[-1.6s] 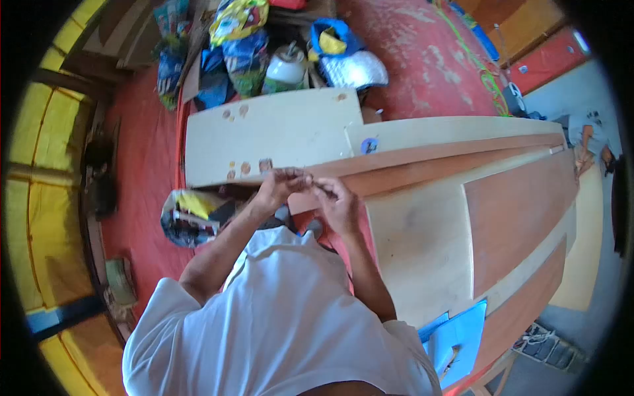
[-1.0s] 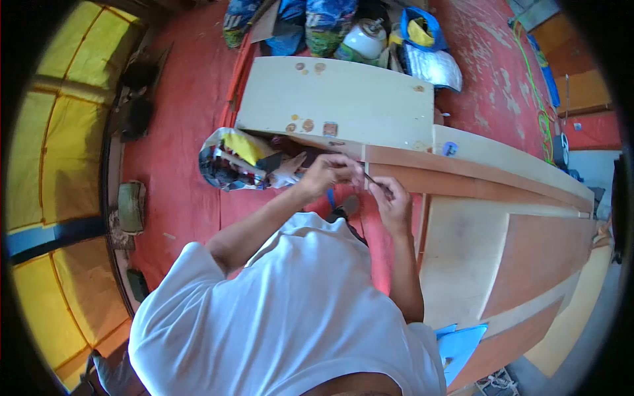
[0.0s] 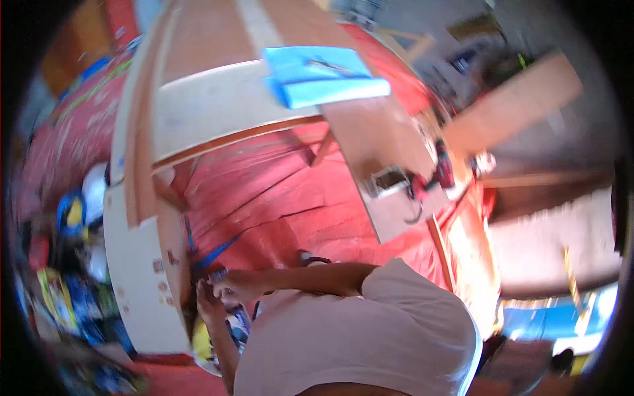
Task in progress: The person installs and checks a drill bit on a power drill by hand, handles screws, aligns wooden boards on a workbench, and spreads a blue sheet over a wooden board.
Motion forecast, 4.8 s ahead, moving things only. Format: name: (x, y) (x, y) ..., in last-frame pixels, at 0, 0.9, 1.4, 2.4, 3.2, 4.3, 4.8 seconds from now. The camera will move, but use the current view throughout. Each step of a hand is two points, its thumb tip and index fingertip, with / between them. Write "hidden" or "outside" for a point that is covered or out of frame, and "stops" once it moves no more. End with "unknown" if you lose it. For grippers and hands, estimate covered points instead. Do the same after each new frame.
red and black cordless drill: (436, 173) (436, 173) (436, 173) (436, 173) (459, 220) (469, 285) (475, 195)
small bunch of screws: hidden hidden hidden (395, 152) hidden (457, 157) hidden
left hand: (201, 287)/(204, 281) (390, 205)/(388, 205) (396, 167)/(389, 161) (401, 155)/(397, 154) (423, 179)/(420, 184) (461, 155)/(456, 157) (456, 141)/(453, 144)
right hand: (227, 300)/(222, 295) (375, 272)/(372, 269) (402, 216)/(403, 207) (403, 191)/(409, 182) (457, 223)/(455, 218) (463, 282)/(463, 289) (474, 196)/(473, 197)

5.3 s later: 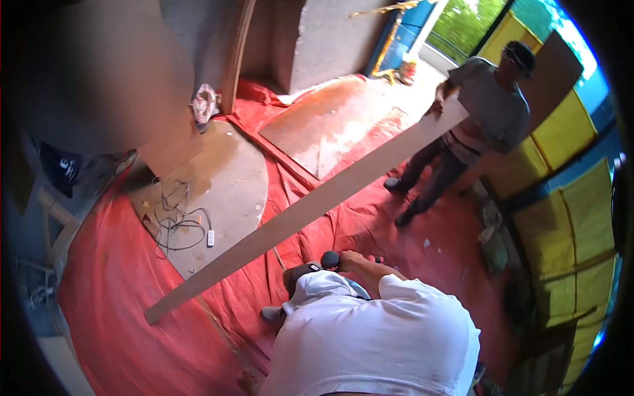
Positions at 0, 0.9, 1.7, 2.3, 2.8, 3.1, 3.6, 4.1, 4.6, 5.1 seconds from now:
red and black cordless drill: (337, 261) (308, 270) (171, 325) (114, 339) hidden hidden hidden outside outside outside
long narrow wooden strip: (312, 206) (312, 206) (312, 206) (312, 206) (165, 351) outside (152, 381) outside outside outside
left hand: (243, 368)/(244, 368) (236, 361)/(238, 362) outside outside outside outside (125, 383)/(127, 381) outside unknown
right hand: (338, 271)/(343, 265) (308, 274)/(314, 268) (160, 339)/(161, 330) (112, 339)/(110, 332) (88, 359)/(86, 354) (90, 382)/(88, 379) outside outside outside (95, 385)/(97, 387)

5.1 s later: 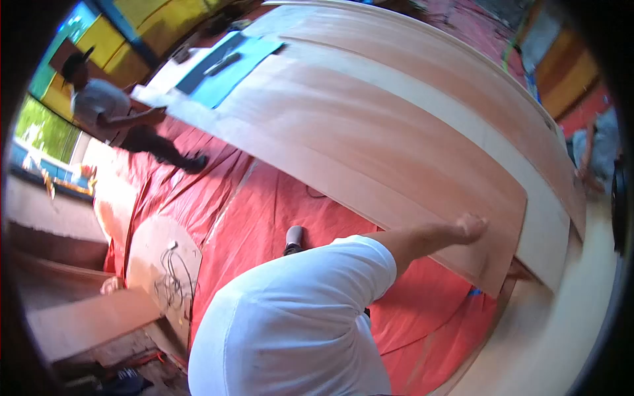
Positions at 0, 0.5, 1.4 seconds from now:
red and black cordless drill: (391, 315) (384, 300) (203, 165)
long narrow wooden strip: (302, 168) (263, 149) (263, 149)
left hand: (478, 230)/(477, 224) (294, 233)/(296, 230) (166, 226)/(168, 226)
right hand: (363, 341)/(370, 338) (367, 296)/(375, 288) (202, 175)/(209, 165)

